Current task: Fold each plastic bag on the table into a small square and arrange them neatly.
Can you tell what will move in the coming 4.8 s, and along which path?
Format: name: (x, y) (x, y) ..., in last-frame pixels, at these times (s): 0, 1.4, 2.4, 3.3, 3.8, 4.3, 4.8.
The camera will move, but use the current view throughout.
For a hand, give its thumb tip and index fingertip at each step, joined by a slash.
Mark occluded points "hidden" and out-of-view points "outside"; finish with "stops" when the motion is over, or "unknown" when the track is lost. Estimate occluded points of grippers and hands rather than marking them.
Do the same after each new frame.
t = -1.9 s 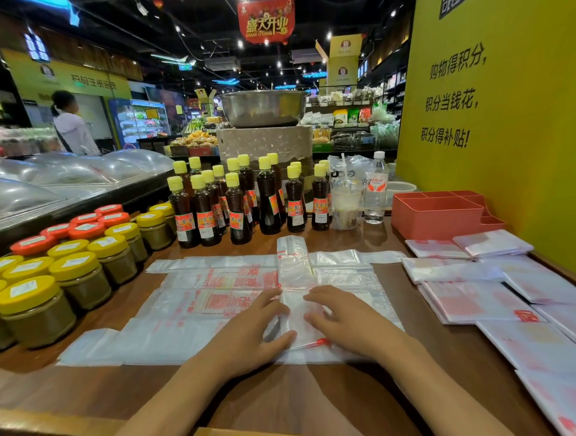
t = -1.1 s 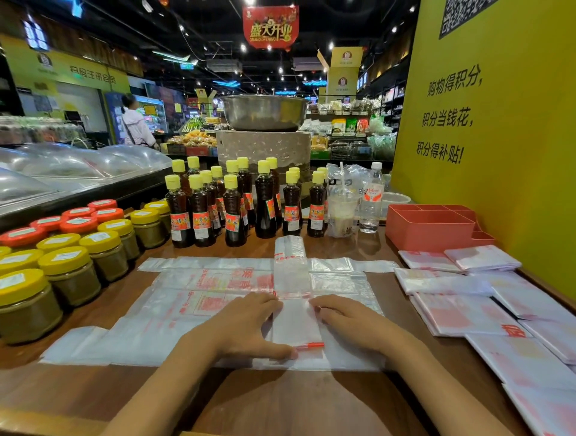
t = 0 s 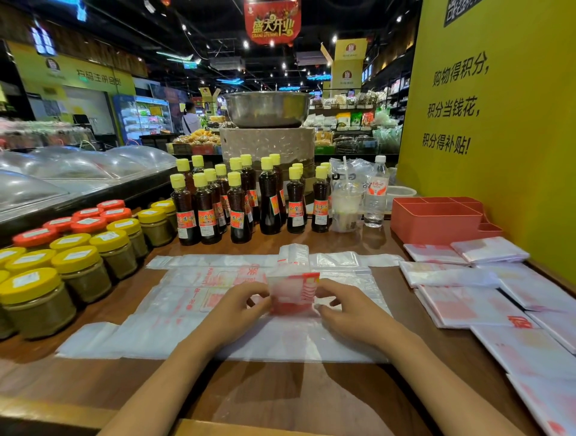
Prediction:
white plastic bag with red print: (293, 288) (301, 295) (296, 324) (302, 317) (301, 292) (292, 296) (296, 311)
left hand: (275, 295)/(283, 297) (286, 306)/(291, 281) (288, 315)/(297, 290) (301, 334)/(300, 293) (288, 291)/(292, 298) (288, 302)/(276, 284) (291, 312)/(292, 287)
right hand: (316, 304)/(300, 292) (318, 303)/(312, 280) (303, 317)/(302, 291) (328, 309)/(308, 292) (313, 300)/(307, 291) (313, 306)/(309, 276) (306, 309)/(301, 287)

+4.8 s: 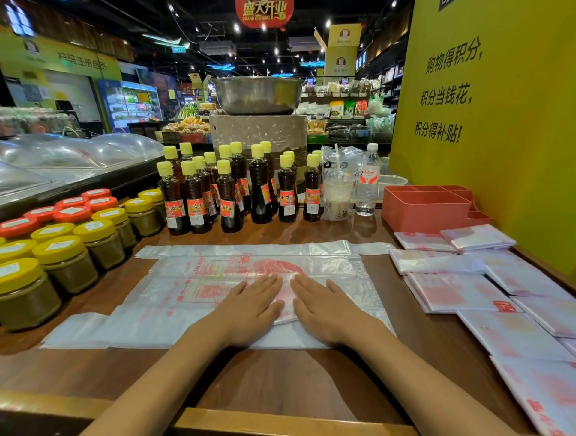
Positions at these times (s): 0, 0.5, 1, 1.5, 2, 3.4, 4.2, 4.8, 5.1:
white plastic bag with red print: (286, 299) (288, 297) (295, 281) (333, 260) (489, 248) (512, 259) stops
white plastic bag with red print: (236, 286) (236, 286) (236, 286) (236, 286) (236, 286) (236, 286) (250, 291) (256, 288) (254, 287)
left hand: (281, 300)/(282, 275) (285, 299)/(283, 276) (284, 291)/(279, 282) (306, 304)/(313, 276) (438, 297)/(439, 273) (407, 276)/(402, 260) (232, 350)/(223, 314) (208, 328)/(219, 312) (203, 324)/(213, 309)
right hand: (296, 297)/(291, 275) (295, 295)/(296, 270) (308, 282)/(315, 272) (355, 272)/(349, 250) (530, 266)/(524, 250) (446, 255)/(437, 236) (298, 338)/(297, 315) (320, 299)/(326, 313) (342, 302)/(336, 292)

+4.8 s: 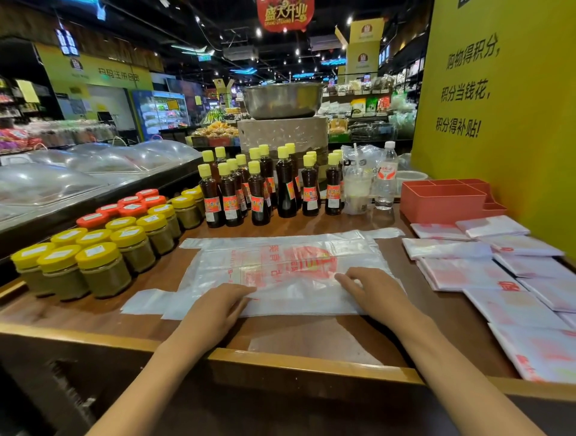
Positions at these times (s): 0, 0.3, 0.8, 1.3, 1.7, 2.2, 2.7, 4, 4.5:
white plastic bag with red print: (284, 272) (282, 271) (284, 275) (291, 285) (292, 287) (286, 289) (286, 290) (287, 288) (280, 298)
left hand: (248, 297)/(256, 285) (244, 293)/(251, 283) (238, 299)/(248, 301) (220, 302)/(216, 313) (251, 287)/(253, 259) (261, 299)/(259, 278) (250, 314)/(235, 281) (242, 276)/(244, 247) (258, 294)/(256, 272)
right hand: (339, 276)/(345, 288) (358, 279)/(353, 271) (349, 287)/(340, 287) (365, 288)/(371, 293) (334, 260)/(317, 250) (296, 296)/(298, 278) (344, 286)/(352, 262) (313, 259)/(312, 250) (276, 289)/(275, 273)

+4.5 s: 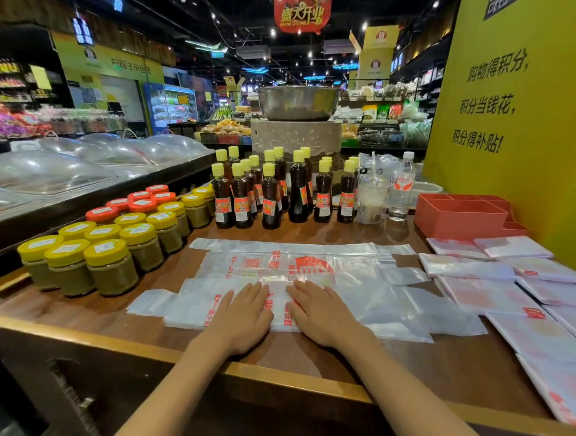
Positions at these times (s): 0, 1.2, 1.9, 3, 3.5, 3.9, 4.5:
white plastic bag with red print: (288, 306) (302, 310) (295, 308) (284, 291) (291, 285) (299, 284) (321, 283)
left hand: (270, 304)/(268, 280) (278, 312)/(267, 283) (244, 322)/(242, 291) (265, 291)/(261, 272) (231, 293)/(217, 272) (256, 301)/(253, 273) (274, 259)/(273, 252)
right hand: (289, 300)/(288, 282) (332, 318)/(334, 288) (341, 301)/(338, 304) (282, 293)/(286, 273) (354, 287)/(360, 270) (345, 291)/(346, 274) (346, 285)/(338, 284)

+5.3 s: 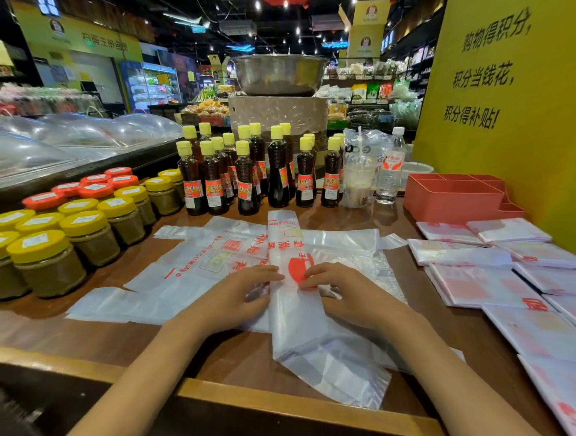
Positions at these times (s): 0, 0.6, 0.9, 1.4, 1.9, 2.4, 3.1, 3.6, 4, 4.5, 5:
white plastic bag with red print: (295, 292) (292, 280) (293, 269) (304, 276) (316, 281) (309, 274) (317, 281) (312, 270) (310, 271) (307, 258) (308, 270)
left hand: (271, 295)/(285, 276) (289, 312)/(279, 280) (283, 286)/(272, 282) (291, 300)/(297, 283) (298, 311)/(305, 282) (304, 313)/(306, 270) (315, 341)/(320, 274) (316, 322)/(317, 273) (303, 293)/(307, 277) (294, 263)/(290, 262) (299, 280)/(299, 244)
right hand: (313, 295)/(298, 284) (317, 286)/(312, 299) (307, 287)/(314, 278) (315, 288)/(296, 273) (326, 269)/(328, 248) (312, 302)/(311, 271) (352, 291)/(331, 269) (340, 296)/(320, 280) (345, 285)/(323, 281) (327, 270)/(330, 259) (323, 277)/(324, 260)

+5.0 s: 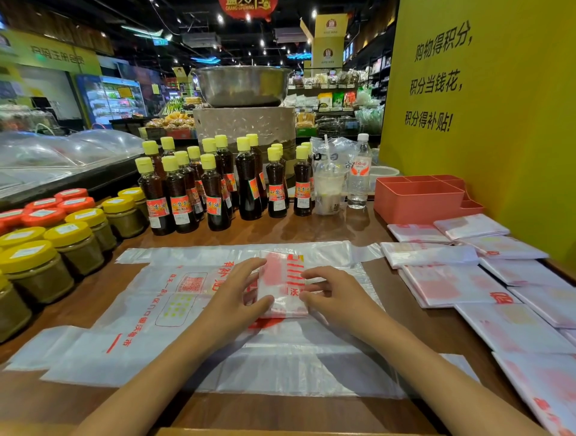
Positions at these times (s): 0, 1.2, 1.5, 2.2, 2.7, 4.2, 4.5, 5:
white plastic bag with red print: (283, 285) (289, 317) (289, 317) (290, 317) (298, 304) (287, 293) (290, 307) (286, 314)
left hand: (274, 297)/(272, 259) (294, 331)/(290, 282) (293, 334)/(287, 284) (289, 338)/(287, 284) (285, 321)/(286, 283) (284, 316)/(269, 249) (289, 326)/(285, 277) (289, 325)/(285, 281)
right hand: (299, 292)/(299, 272) (299, 309)/(295, 279) (297, 310)/(294, 280) (297, 309)/(292, 280) (315, 303)/(298, 282) (301, 291)/(291, 285) (299, 297)/(297, 269) (294, 306)/(288, 283)

